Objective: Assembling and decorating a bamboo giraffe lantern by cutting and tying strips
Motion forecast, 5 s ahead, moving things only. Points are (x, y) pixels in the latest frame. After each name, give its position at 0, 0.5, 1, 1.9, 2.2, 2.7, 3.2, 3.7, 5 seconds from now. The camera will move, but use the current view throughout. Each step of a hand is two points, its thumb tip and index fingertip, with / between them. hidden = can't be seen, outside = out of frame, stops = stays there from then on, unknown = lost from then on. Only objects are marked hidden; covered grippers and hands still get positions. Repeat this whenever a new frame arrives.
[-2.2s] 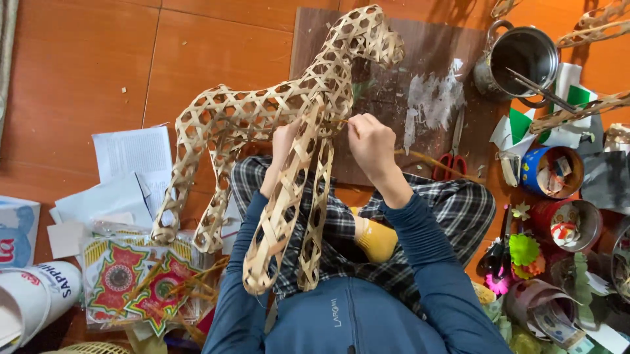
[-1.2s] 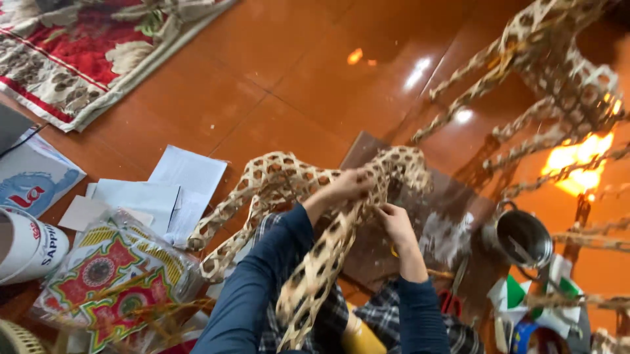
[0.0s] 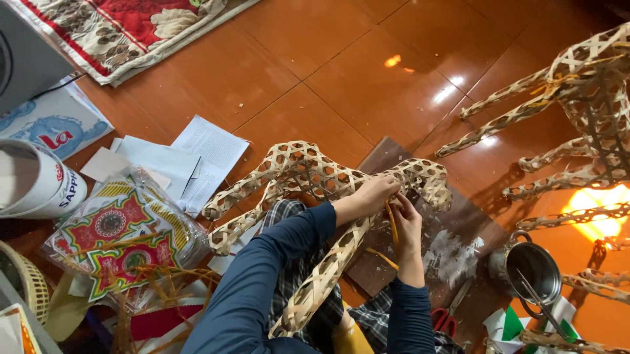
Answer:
woven bamboo giraffe frame: (345, 184) (340, 180) (342, 178) (341, 176) (343, 177) (342, 174) (338, 175) (339, 178) (357, 178)
orange tying strip: (393, 226) (389, 222) (404, 193) (400, 194) (396, 199) (418, 204) (413, 247) (388, 210) (434, 220)
left hand: (396, 201)/(393, 194) (382, 197)/(378, 195) (395, 197)/(388, 198) (391, 192)/(384, 196) (393, 198)/(383, 200) (388, 199)/(390, 196) (390, 195)/(390, 194) (384, 195)/(396, 185) (394, 201)/(392, 197)
right hand: (391, 203)/(394, 193) (389, 213)/(389, 207) (401, 202)/(403, 205) (386, 203)/(383, 195) (387, 204)/(385, 200) (433, 215)/(438, 210) (386, 197)/(389, 195) (383, 199)/(384, 202) unknown

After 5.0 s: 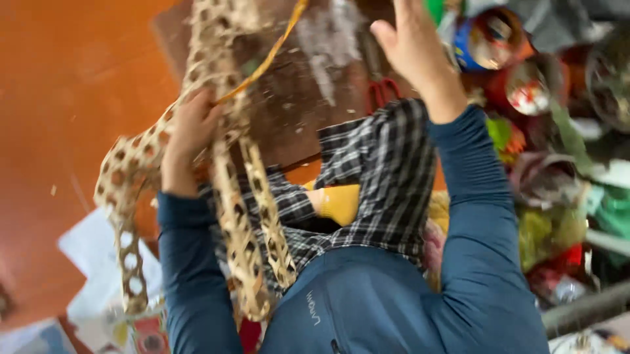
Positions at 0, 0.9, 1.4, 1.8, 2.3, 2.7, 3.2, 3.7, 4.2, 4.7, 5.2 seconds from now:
woven bamboo giraffe frame: (182, 128) (169, 140) (161, 142) (143, 144) (141, 162) (121, 150) outside (143, 18) (138, 12) (130, 17) (132, 32)
red-handled scissors: (379, 84) (306, 161) (258, 147) (342, 96) (345, 79) stops
orange tying strip: (264, 64) (214, 66) (221, 71) (222, 90) (308, 151) (304, 142) (341, 107) (346, 107) (341, 89) (341, 90) (332, 87)
left hand: (219, 107)/(214, 104) (205, 89)/(205, 85) (209, 88)/(216, 93) (253, 123)/(254, 129) (202, 99)/(197, 96) (149, 88)/(126, 70) outside (238, 17)/outside (224, 1)/outside outside outside

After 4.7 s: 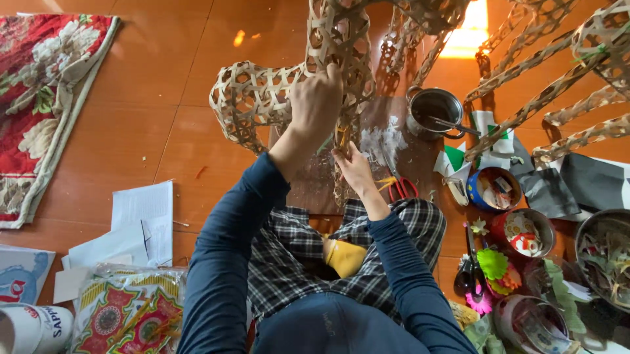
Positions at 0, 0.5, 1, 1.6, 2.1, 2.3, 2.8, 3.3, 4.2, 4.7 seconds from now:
woven bamboo giraffe frame: (295, 90) (294, 95) (281, 97) (269, 102) (276, 98) (282, 95) (278, 96) (294, 85) (288, 97) (285, 99)
orange tying strip: (384, 182) (378, 178) (358, 158) (343, 107) (347, 84) (355, 114) (417, 115) (352, 125) hidden hidden
left hand: (336, 75)/(327, 68) (343, 71)/(345, 59) (338, 73)/(341, 67) (331, 75)/(336, 76) (335, 70)/(336, 69) (335, 71)/(335, 62) (337, 74)/(336, 66) (336, 81)/(336, 64) (332, 88)/(333, 86) (344, 106)/(338, 100)
right hand: (332, 152)/(334, 152) (329, 151)/(330, 151) (358, 154)/(359, 155) (335, 87)/(323, 57) (359, 90)/(355, 72) (368, 106)/(368, 105) (335, 59)/(337, 76) (347, 54)/(345, 58) (344, 75)/(343, 89) (347, 83)/(348, 92)

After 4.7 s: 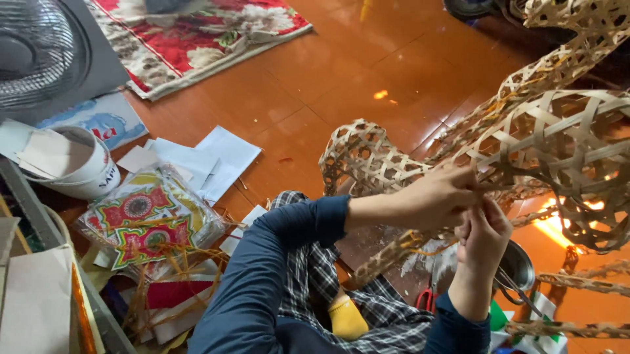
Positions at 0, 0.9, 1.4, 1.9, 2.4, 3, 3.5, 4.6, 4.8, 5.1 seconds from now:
woven bamboo giraffe frame: (438, 172) (424, 170) (422, 169) (426, 173) (434, 175) (433, 174) (434, 177) (426, 177) (424, 175) (433, 175)
orange tying strip: hidden (433, 282) (415, 247) (430, 248) (444, 256) (431, 264) (422, 260) (480, 266) (483, 240) (487, 202)
left hand: (467, 213)/(466, 204) (460, 212)/(462, 203) (457, 211)/(455, 207) (455, 218)/(460, 216) (474, 214)/(482, 208) (449, 201)/(458, 194) (464, 218)/(475, 213) (473, 218)/(485, 200) (467, 218)/(476, 205) (466, 212)/(485, 199)
right hand: (481, 197)/(477, 204) (451, 225)/(471, 193) (470, 204)/(471, 201) (467, 212)/(477, 209) (475, 210)/(478, 193) (502, 202)/(502, 203) (487, 206)/(492, 215) (483, 211)/(486, 221) (525, 236)/(486, 211) (482, 204)/(488, 207)

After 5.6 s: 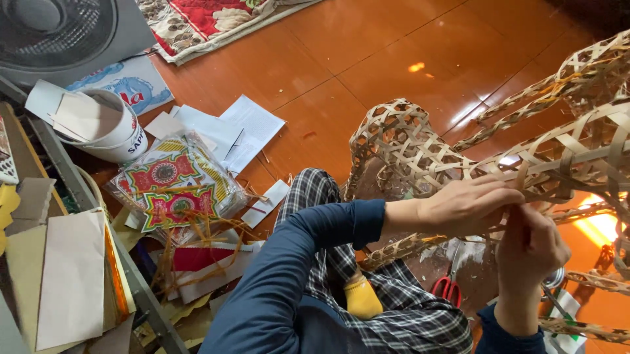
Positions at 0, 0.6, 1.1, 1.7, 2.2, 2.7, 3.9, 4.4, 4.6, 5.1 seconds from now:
woven bamboo giraffe frame: (477, 172) (478, 174) (474, 171) (470, 181) (463, 181) (478, 189) (482, 197) (494, 197) (481, 192) (476, 188)
red-handled scissors: (450, 278) (450, 278) (450, 278) (445, 280) (441, 276) (440, 301) (510, 266) (544, 222) (493, 286) (442, 269)
orange tying strip: (523, 204) (511, 200) (524, 213) (492, 221) (492, 221) (492, 221) (470, 246) (388, 221) (468, 219) (364, 251)
left hand: (506, 214)/(519, 194) (500, 212)/(501, 196) (489, 212)/(507, 196) (461, 235)/(465, 225) (455, 226)/(451, 222) (473, 234)/(464, 229) (468, 243)/(460, 239) (460, 236)/(478, 205) (454, 231)/(456, 232) (353, 250)/(352, 255)
right hand: (515, 204)/(520, 203) (515, 209)/(515, 201) (540, 218)/(539, 227) (445, 272)/(456, 270) (434, 285)/(453, 277) (422, 298)/(430, 302) (499, 286)/(469, 253) (532, 235)/(507, 218) (474, 267)/(483, 261) (441, 268)/(443, 264)

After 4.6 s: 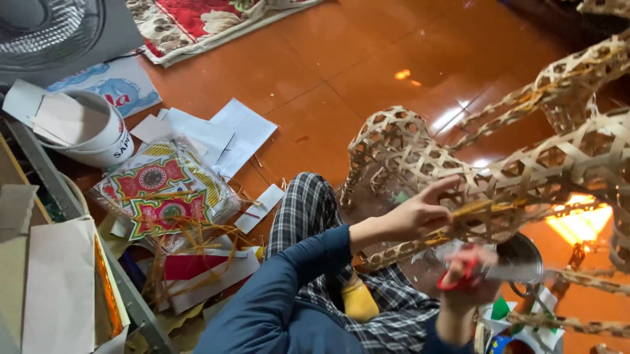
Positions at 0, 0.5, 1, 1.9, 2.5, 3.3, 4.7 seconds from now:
red-handled scissors: (482, 272) (430, 264) (430, 270) stops
orange tying strip: (458, 211) (357, 247) (364, 261) (418, 269) (453, 274) (496, 211) (443, 277)
left hand: (444, 224)/(445, 225) (346, 247)/(344, 252) (361, 256)/(362, 266) (377, 274)/(384, 266) (466, 218)/(478, 208) (473, 212)/(476, 209) (458, 203)/(470, 197)
right hand: (463, 257)/(471, 251) (428, 264)/(430, 260) (382, 270)/(374, 265) (413, 283)/(418, 280) (442, 284)/(441, 287) (489, 229)/(484, 228) (483, 214)/(473, 209)

